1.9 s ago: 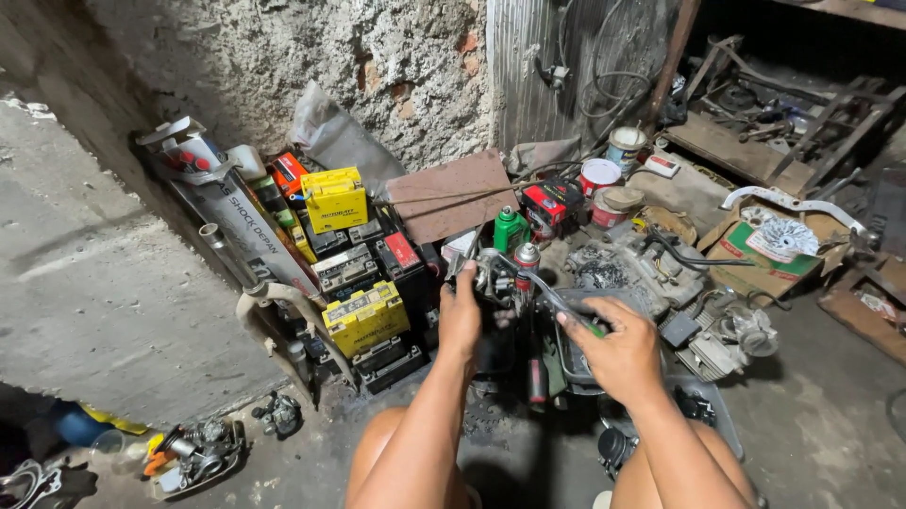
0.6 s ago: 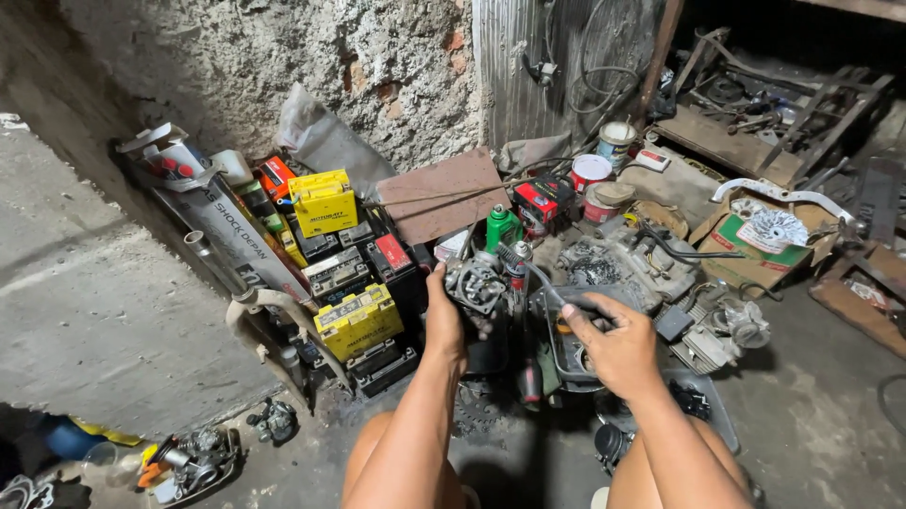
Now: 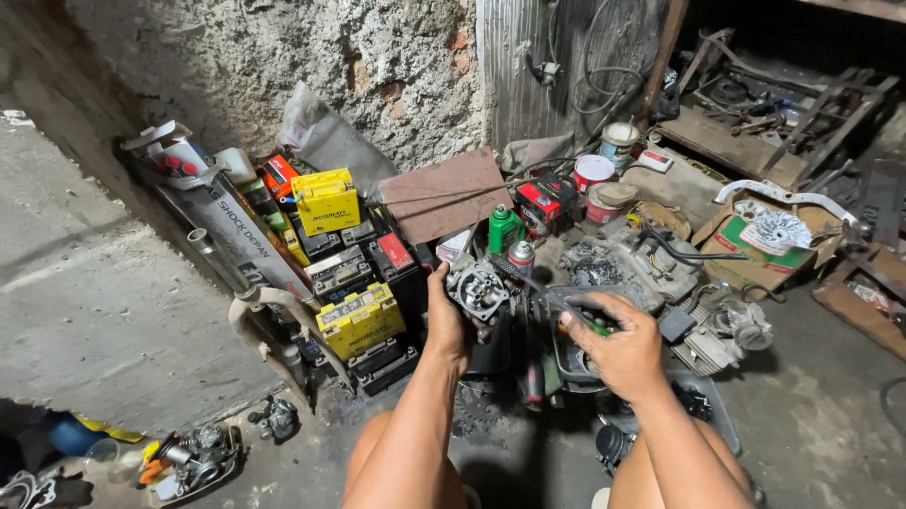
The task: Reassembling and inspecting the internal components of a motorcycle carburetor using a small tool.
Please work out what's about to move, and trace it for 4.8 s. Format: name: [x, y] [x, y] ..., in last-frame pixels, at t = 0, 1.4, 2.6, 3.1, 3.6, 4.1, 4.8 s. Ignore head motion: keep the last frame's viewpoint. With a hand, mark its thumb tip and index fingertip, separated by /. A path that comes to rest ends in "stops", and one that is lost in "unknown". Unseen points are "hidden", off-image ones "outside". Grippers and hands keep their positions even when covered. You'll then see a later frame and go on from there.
silver carburetor body: [480, 288] [480, 290] [455, 283] stops
green-handled cleaning brush: [552, 298] [538, 301] [532, 304] [530, 299] [528, 302] [537, 303] [527, 301]
left hand: [444, 259]/[479, 284] [446, 270]/[452, 267] [419, 259]/[440, 272] [427, 260]/[450, 273] [427, 265]/[454, 281] [419, 264]/[466, 285] [420, 268]/[463, 284]
right hand: [563, 314]/[569, 298] [554, 319]/[553, 306] [544, 323]/[545, 309] [549, 319]/[550, 308] [541, 321]/[539, 307] [554, 321]/[555, 306] [541, 320]/[536, 308]

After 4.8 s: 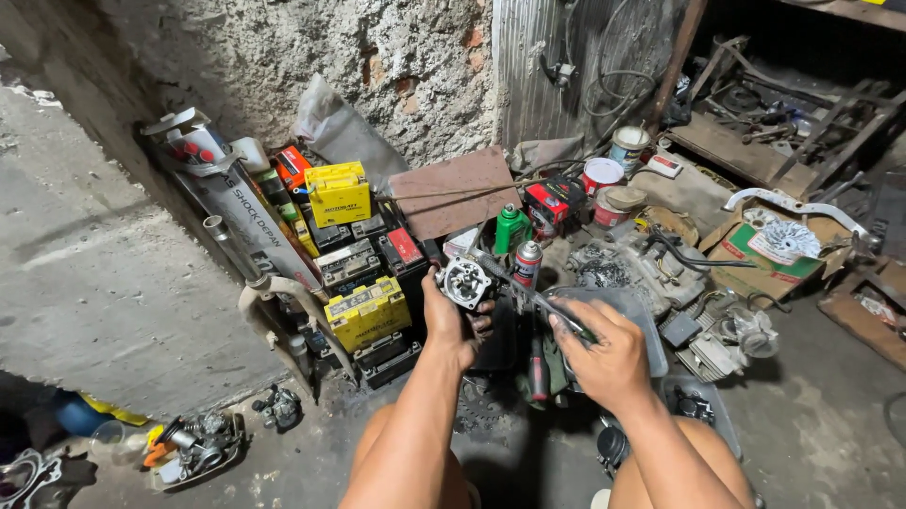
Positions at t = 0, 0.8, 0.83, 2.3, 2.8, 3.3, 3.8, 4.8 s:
green-handled cleaning brush: [538, 300] [526, 315] [523, 321] [536, 301] [535, 305] [539, 301] [532, 305] [550, 294]
right hand: [552, 319]/[547, 307] [543, 338]/[549, 319] [538, 345]/[542, 326] [554, 318]/[555, 307] [552, 319]/[551, 306] [553, 313]/[552, 302] [549, 318]/[545, 309] [565, 308]/[562, 300]

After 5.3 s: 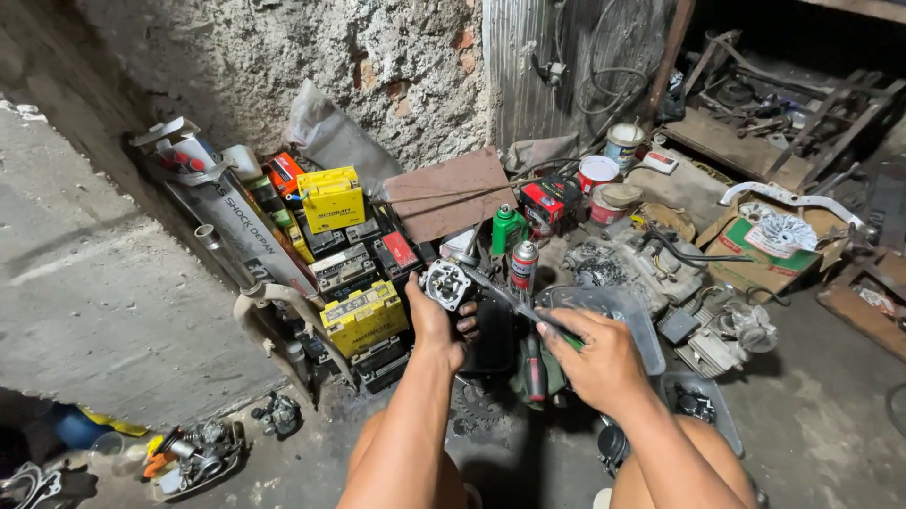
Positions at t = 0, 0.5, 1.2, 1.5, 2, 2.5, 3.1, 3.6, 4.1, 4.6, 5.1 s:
left hand: [414, 269]/[461, 285] [416, 268]/[466, 286] [410, 263]/[456, 293] [411, 266]/[452, 286] [408, 270]/[445, 287] [397, 272]/[441, 285] [393, 277]/[434, 272] [398, 272]/[442, 280] [399, 273]/[440, 285] [403, 269]/[446, 275] [405, 266]/[448, 279]

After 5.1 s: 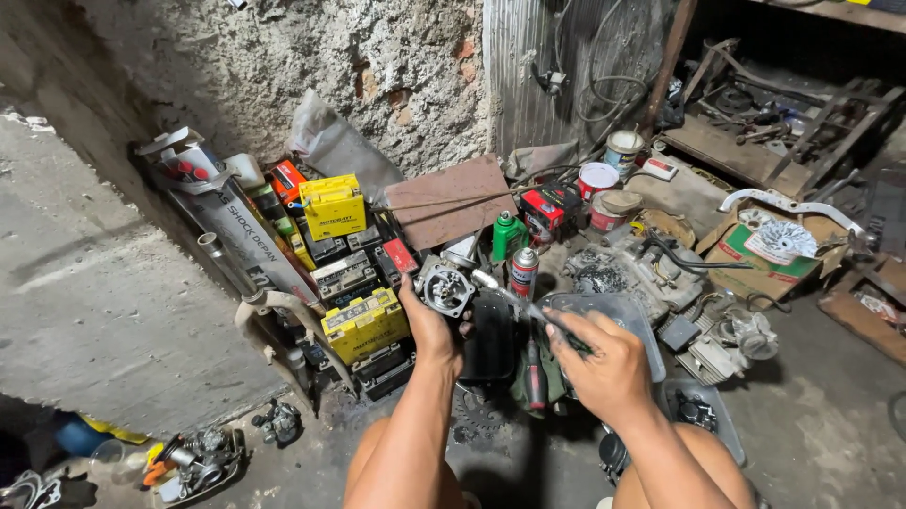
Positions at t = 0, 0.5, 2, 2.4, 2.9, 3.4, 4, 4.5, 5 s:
silver carburetor body: [444, 287] [445, 288] [441, 289] [451, 293] [451, 290] [471, 298] [456, 293] stops
left hand: [405, 273]/[448, 286] [405, 274]/[448, 287] [403, 276]/[442, 288] [414, 275]/[454, 293] [412, 275]/[449, 292] [435, 273]/[475, 295] [424, 276]/[461, 299] [418, 271]/[465, 286] [419, 275]/[468, 293]

